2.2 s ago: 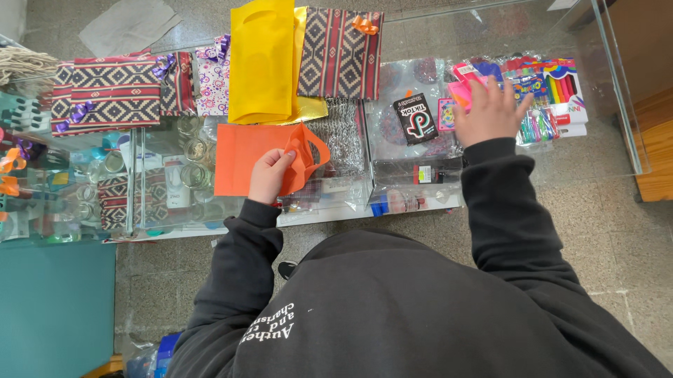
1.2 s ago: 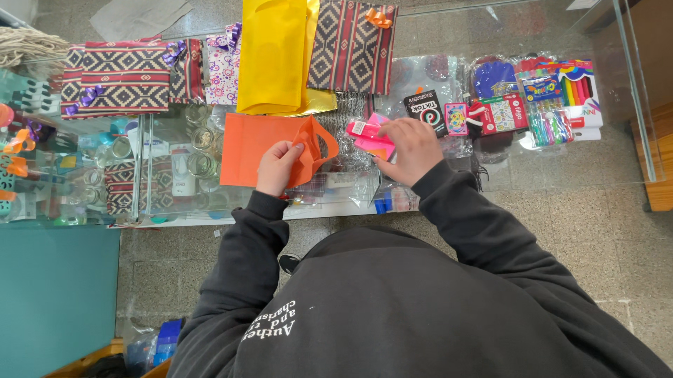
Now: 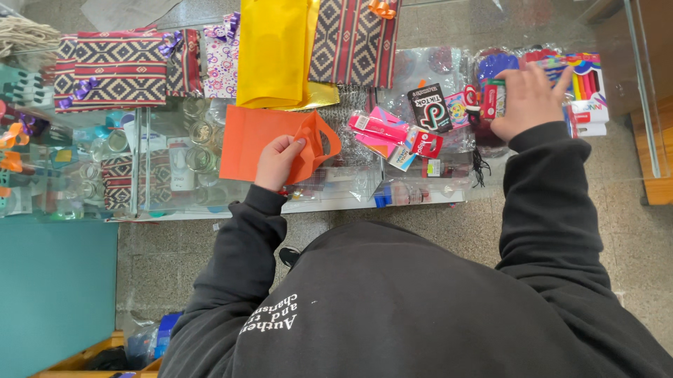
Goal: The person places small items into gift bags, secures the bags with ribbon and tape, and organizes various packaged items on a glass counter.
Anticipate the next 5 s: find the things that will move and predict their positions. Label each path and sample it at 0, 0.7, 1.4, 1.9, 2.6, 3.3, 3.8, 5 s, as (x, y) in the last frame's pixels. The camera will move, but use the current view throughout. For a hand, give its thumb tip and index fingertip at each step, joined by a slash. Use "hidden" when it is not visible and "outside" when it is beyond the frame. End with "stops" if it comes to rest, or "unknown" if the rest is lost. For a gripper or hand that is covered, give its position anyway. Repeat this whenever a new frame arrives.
orange gift bag: (269, 145) (267, 145) (222, 149) (191, 141) (170, 147) (149, 150) (134, 146) (168, 162)
red Filgo marker box: (498, 100) (306, 148) (244, 160) (237, 168) (199, 177) (184, 189) (164, 190) (95, 172)
left hand: (302, 141)/(296, 155) (301, 142)/(300, 149) (274, 153)/(266, 132) (244, 159)/(243, 148) (221, 157)/(222, 151) (205, 158)/(205, 148) (185, 161)/(186, 151) (176, 144)/(181, 131)
right hand: (504, 119)/(498, 82) (346, 158)/(332, 110) (294, 169)/(281, 136) (272, 157)/(273, 130) (238, 160)/(241, 145) (234, 170)/(240, 165) (227, 167)/(231, 162) (192, 153)/(192, 128)

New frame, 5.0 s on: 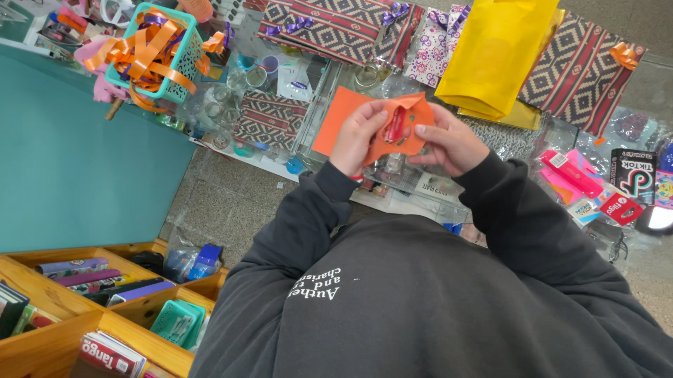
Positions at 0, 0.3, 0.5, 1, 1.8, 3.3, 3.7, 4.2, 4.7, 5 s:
orange gift bag: (370, 126) (389, 116) (402, 123) (390, 136) (405, 130) (432, 79) (440, 85) (450, 142) (450, 141) (444, 140)
pink highlighter pack: (586, 185) (586, 185) (586, 185) (579, 176) (510, 145) hidden hidden hidden hidden hidden
pink sticky notes pack: (570, 187) (570, 187) (570, 187) (570, 187) (570, 187) (570, 187) (570, 187) (574, 177) (574, 173) (542, 180)
left hand: (385, 113)/(390, 102) (379, 103)/(385, 88) (403, 114)/(406, 99) (435, 139)/(440, 129) (419, 117)/(424, 110) (413, 112)/(404, 54) (432, 105)/(430, 60) (492, 157)/(507, 129) (507, 164)/(510, 113) (500, 166)/(502, 113)
right hand: (413, 129)/(408, 105) (419, 119)/(422, 85) (436, 129)/(441, 100) (564, 188)/(579, 167) (514, 161)/(513, 140) (437, 125)/(468, 74) (477, 147)/(475, 120) (554, 197)/(601, 172) (590, 174)/(598, 162) (545, 168)/(543, 154)

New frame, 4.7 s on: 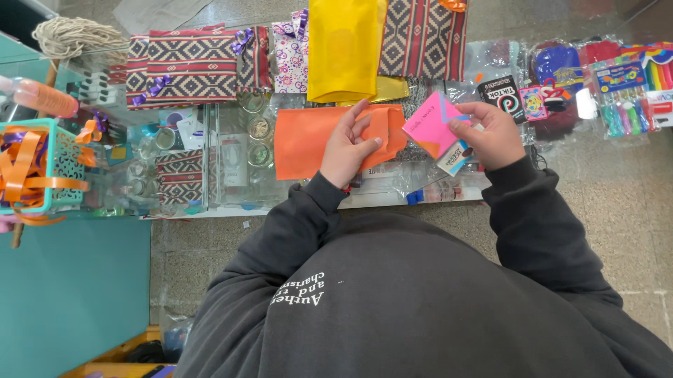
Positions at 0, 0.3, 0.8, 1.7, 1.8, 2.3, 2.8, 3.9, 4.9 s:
orange gift bag: (328, 142) (324, 142) (302, 144) (171, 151) (162, 152) (194, 136) (273, 136) stops
pink sticky notes pack: (437, 128) (411, 147) (354, 154) (230, 144) (216, 142) (146, 137) hidden hidden hidden
left hand: (384, 142)/(368, 96) (380, 146)/(361, 98) (348, 146)/(315, 97) (152, 152)/(119, 119) (144, 152)/(112, 115) (169, 141)/(130, 102) (268, 184)/(229, 118) (268, 173)/(252, 116) (264, 178)/(245, 127)
right hand: (455, 122)/(460, 107) (415, 132)/(412, 119) (342, 124)/(341, 113) (166, 158)/(157, 130) (163, 136)/(155, 127) (204, 112)/(243, 109) (308, 129)/(317, 134) (311, 132)/(315, 141) (308, 126)/(310, 135)

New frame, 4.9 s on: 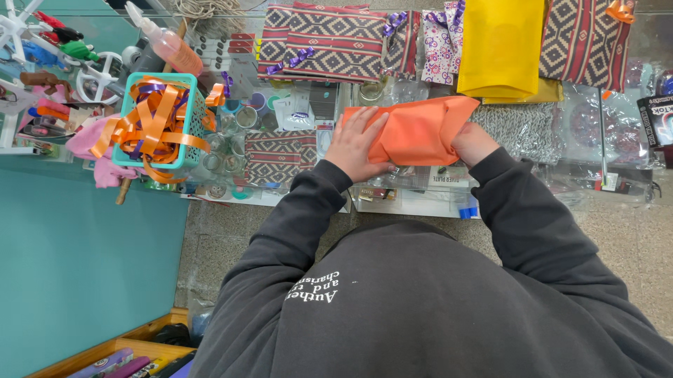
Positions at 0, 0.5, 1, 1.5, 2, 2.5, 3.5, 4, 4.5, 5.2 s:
orange gift bag: (410, 132) (403, 135) (375, 91) (342, 101) (355, 95) (371, 104) (462, 27) (464, 31) (449, 55) (449, 55)
left hand: (393, 171)/(388, 115) (413, 178)/(416, 120) (356, 116)/(331, 73) (305, 78)/(295, 43) (314, 72)/(329, 79) (320, 78)/(340, 71) (439, 77)/(425, 69) (448, 59)/(418, 56) (396, 96)/(390, 88) (290, 208)/(287, 204)
right hand: (443, 124)/(438, 133) (434, 127)/(425, 135) (387, 81)/(392, 114) (348, 86)/(350, 85) (348, 125)/(360, 94) (374, 135)/(422, 66) (504, 94)/(516, 69) (489, 109)/(498, 79) (457, 149)/(449, 148) (331, 151)/(321, 145)

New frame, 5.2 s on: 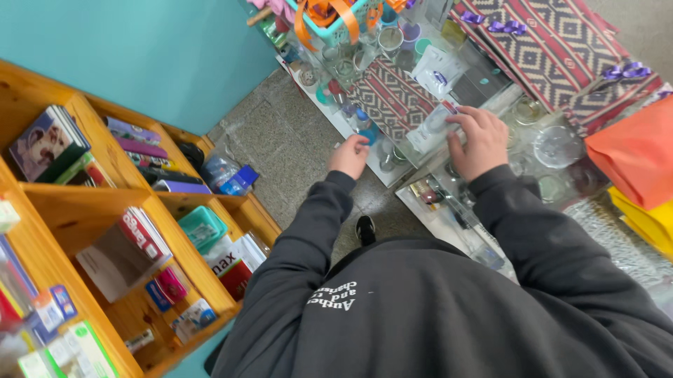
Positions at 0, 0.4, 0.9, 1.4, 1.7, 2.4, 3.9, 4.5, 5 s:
small patterned paper gift bag: hidden (386, 101) (386, 104) (347, 115) (334, 107) (452, 193) outside outside outside
left hand: (368, 148)/(367, 142) (393, 129)/(388, 109) (390, 123)/(387, 120) (337, 112)/(331, 114) (327, 119)/(320, 127) (455, 178)/(480, 176) outside (661, 349)/outside outside
right hand: (451, 135)/(449, 123) (449, 137)/(451, 125) (449, 139)/(451, 127) (449, 135)/(449, 123) (420, 133)/(417, 124) (486, 175)/(488, 178) outside outside outside

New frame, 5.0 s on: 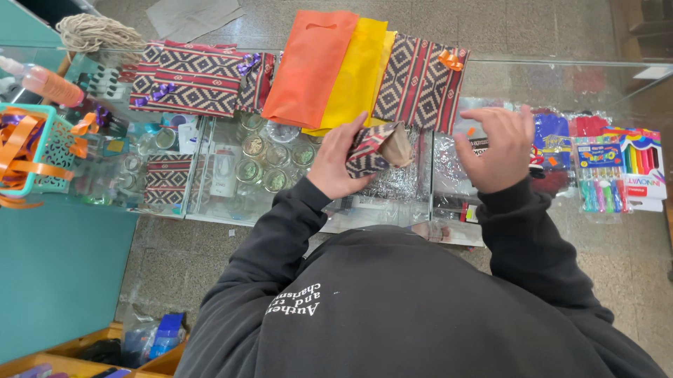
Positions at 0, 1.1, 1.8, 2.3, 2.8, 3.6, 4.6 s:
black TikTok box: (480, 147) (354, 164) (286, 166) (267, 157) hidden hidden hidden
small patterned paper gift bag: (375, 150) (321, 158) (295, 158) (287, 165) (264, 149) (279, 175) (261, 168)
left hand: (375, 177)/(364, 116) (309, 183)/(309, 124) (297, 187)/(289, 133) (299, 189)/(290, 132) (284, 164)/(256, 118) (282, 182)/(279, 132) (256, 157)/(252, 145)
right hand: (454, 135)/(461, 115) (361, 185)/(369, 133) (306, 180)/(305, 142) (278, 172)/(282, 137) (266, 164)/(247, 122) (269, 156)/(272, 154) (275, 160)/(273, 130)

